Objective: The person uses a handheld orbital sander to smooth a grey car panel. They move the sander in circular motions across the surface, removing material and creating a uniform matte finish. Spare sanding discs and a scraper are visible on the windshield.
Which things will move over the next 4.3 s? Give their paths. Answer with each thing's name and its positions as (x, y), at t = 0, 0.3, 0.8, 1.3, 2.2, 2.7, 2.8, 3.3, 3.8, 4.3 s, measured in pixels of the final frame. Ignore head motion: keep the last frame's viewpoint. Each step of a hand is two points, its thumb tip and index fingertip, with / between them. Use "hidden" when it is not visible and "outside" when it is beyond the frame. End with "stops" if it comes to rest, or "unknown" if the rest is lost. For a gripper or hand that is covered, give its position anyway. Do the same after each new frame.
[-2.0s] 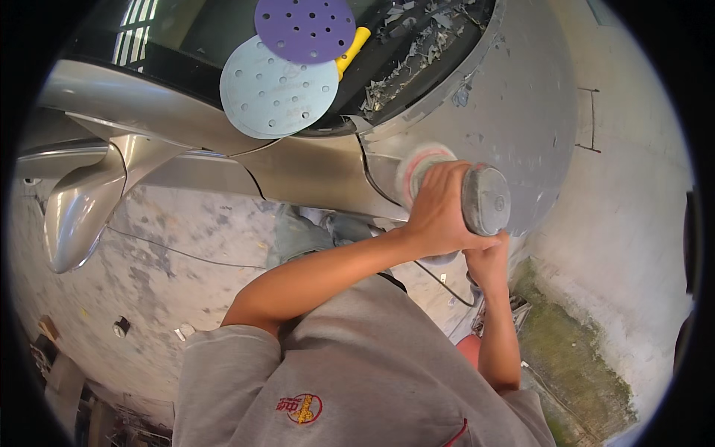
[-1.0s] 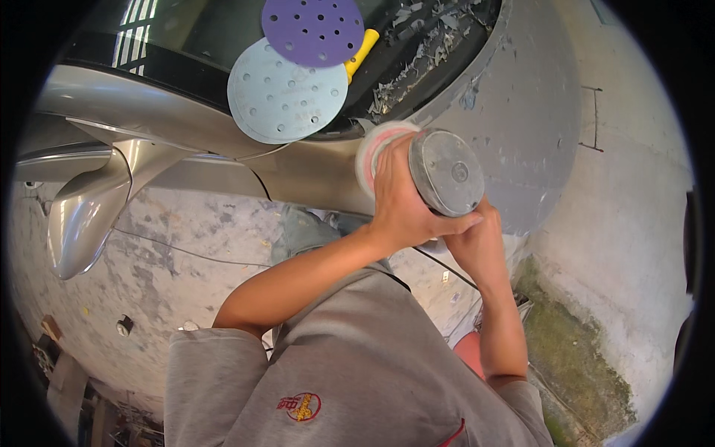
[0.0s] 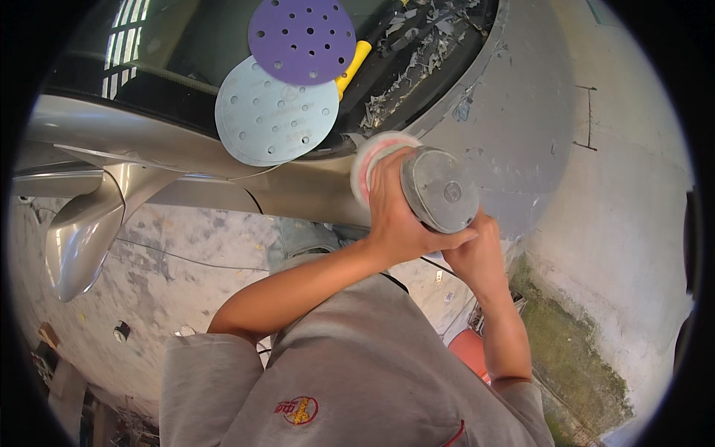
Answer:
grey orbital sander: (422, 186) (455, 167) (466, 153) (475, 151) (427, 175) (436, 189) (429, 176) (438, 213) (419, 207) (475, 149)
left hand: (469, 232)/(421, 151) (489, 214)/(454, 134) (503, 202)/(467, 117) (510, 197)/(476, 114) (475, 221)/(424, 141) (472, 233)/(428, 153) (471, 231)/(420, 151) (466, 259)/(434, 181) (456, 254)/(407, 176) (507, 201)/(479, 120)
right hand: (443, 226)/(451, 201) (460, 209)/(473, 183) (474, 196)/(474, 180) (483, 190)/(483, 173) (444, 215)/(459, 184) (448, 223)/(461, 185) (447, 228)/(460, 190) (442, 250)/(455, 218) (432, 242)/(446, 220) (475, 193)/(489, 171)

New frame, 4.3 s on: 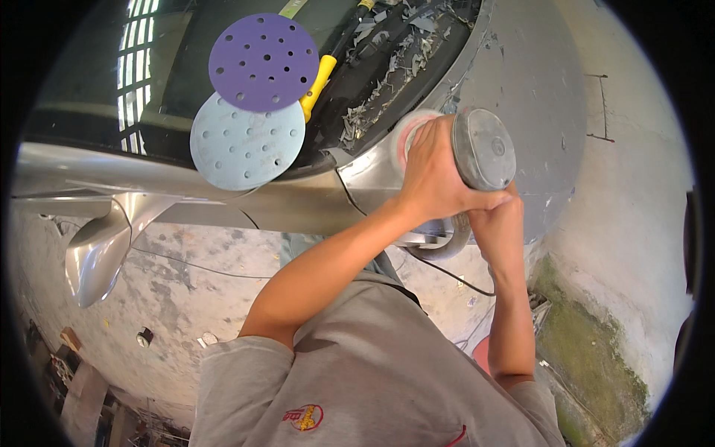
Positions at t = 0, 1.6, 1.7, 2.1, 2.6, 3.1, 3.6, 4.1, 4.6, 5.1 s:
grey orbital sander: (463, 151) (400, 182) (391, 189) (407, 162) (418, 180) (475, 117) (474, 117) (496, 70) (493, 83) (496, 86)
left hand: (500, 205)/(463, 119) (471, 216)/(420, 139) (463, 224)/(413, 145) (464, 201)/(399, 129) (476, 220)/(413, 135) (515, 169)/(470, 92) (511, 170)/(462, 90) (534, 107)/(490, 51) (536, 120)/(486, 55) (537, 123)/(490, 63)
right hand: (468, 198)/(483, 173) (438, 219)/(458, 178) (435, 227)/(451, 188) (441, 207)/(454, 174) (451, 224)/(463, 182) (486, 168)/(498, 139) (482, 169)/(492, 146) (507, 113)/(514, 101) (504, 130)/(515, 104) (508, 135)/(511, 126)

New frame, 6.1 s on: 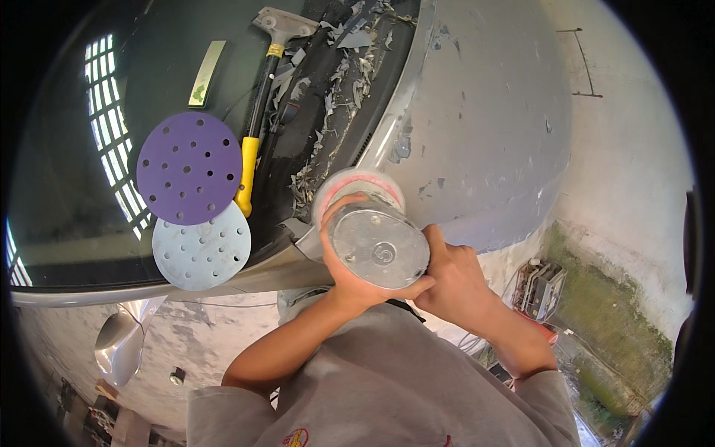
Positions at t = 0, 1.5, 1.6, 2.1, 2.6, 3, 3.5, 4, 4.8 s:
grey orbital sander: (374, 232) (428, 48) (431, 37) (438, 51) (451, 88) (466, 131) (461, 150) (461, 178) (461, 192)
left hand: (433, 273)/(355, 192) (471, 64)/(431, 20) (472, 53)/(434, 13) (484, 67)/(445, 23) (502, 129)/(459, 67) (502, 175)/(462, 103) (498, 199)/(464, 122) (496, 221)/(468, 137) (491, 234)/(467, 153)
right hand: (420, 272)/(428, 241) (453, 112)/(466, 86) (455, 101)/(469, 76) (459, 114)/(473, 87) (470, 165)/(488, 137) (478, 212)/(498, 175) unknown

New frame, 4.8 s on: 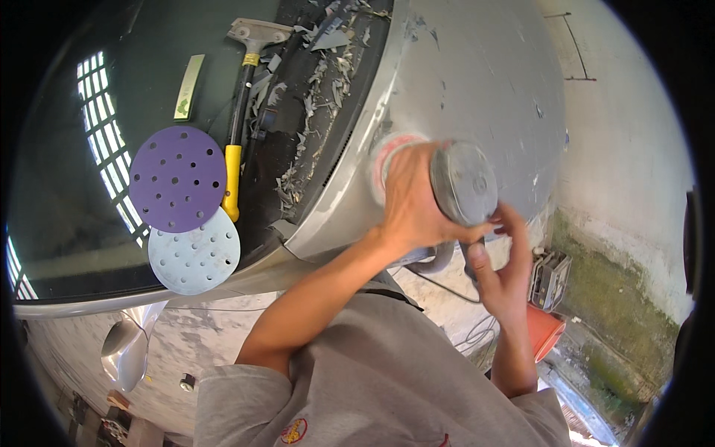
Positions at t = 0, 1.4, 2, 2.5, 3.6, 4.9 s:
grey orbital sander: (445, 182) (456, 129) (447, 141) (458, 120) (438, 166) (434, 189)
left hand: (481, 224)/(448, 142) (488, 185)/(452, 114) (495, 180)/(454, 107) (492, 174)/(454, 103) (485, 206)/(444, 133) (478, 226)/(437, 150)
right hand: (469, 252)/(496, 210) (469, 197)/(480, 191) (461, 194)/(474, 187) (467, 187)/(479, 180) (455, 220)/(471, 207) (449, 238)/(469, 228)

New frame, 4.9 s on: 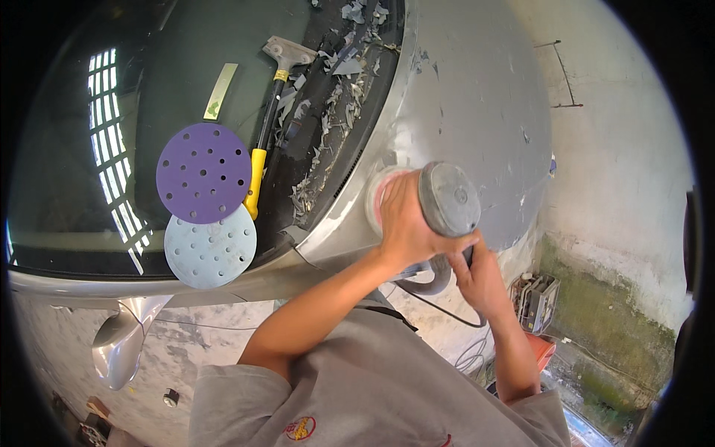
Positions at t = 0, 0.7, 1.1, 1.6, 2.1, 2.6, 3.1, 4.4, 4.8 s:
grey orbital sander: (433, 201) (458, 158) (454, 162) (448, 177) (439, 191) (454, 152) (457, 171) (456, 126) (441, 123)
left hand: (472, 233)/(437, 167) (484, 203)/(459, 143) (482, 206)/(453, 147) (479, 217)/(448, 157) (478, 223)/(445, 159) (485, 191)/(452, 133) (489, 206)/(456, 144) (485, 163)/(454, 110) (478, 155)/(441, 99)
right hand: (447, 245)/(463, 237) (457, 210)/(471, 207) (454, 214)/(470, 210) (451, 230)/(466, 225) (448, 233)/(464, 223) (445, 199)/(449, 202) (457, 213)/(458, 219) (454, 170)/(458, 179) (443, 160)/(445, 161)

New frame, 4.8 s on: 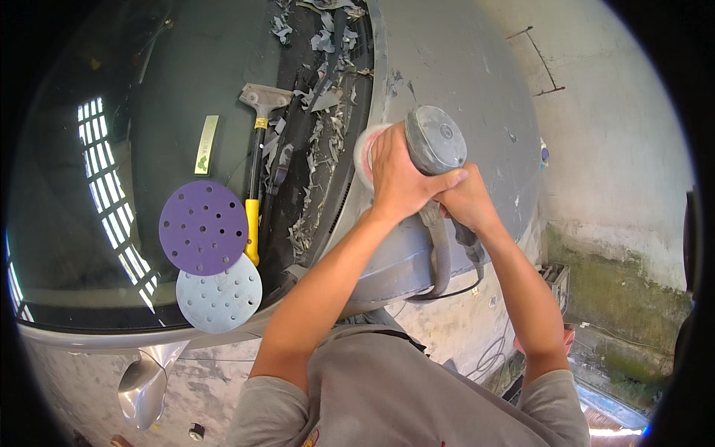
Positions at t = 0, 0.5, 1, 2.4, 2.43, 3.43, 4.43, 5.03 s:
grey orbital sander: (421, 145) (422, 68) (407, 80) (449, 80) (449, 81) (443, 94) (443, 75) (417, 45)
left hand: (461, 171)/(418, 121) (375, 120)/(363, 111) (364, 153)/(354, 156) (488, 107)/(439, 76) (488, 108)/(441, 79) (483, 110)/(432, 75) (482, 96)/(433, 62) (450, 50)/(429, 32)
right hand: (429, 181)/(431, 181) (430, 88)/(441, 96) (424, 99)/(437, 108) (457, 121)/(465, 128) (458, 121)/(466, 128) (460, 128)/(459, 121) (458, 111)/(461, 112) (420, 69)/(430, 76)

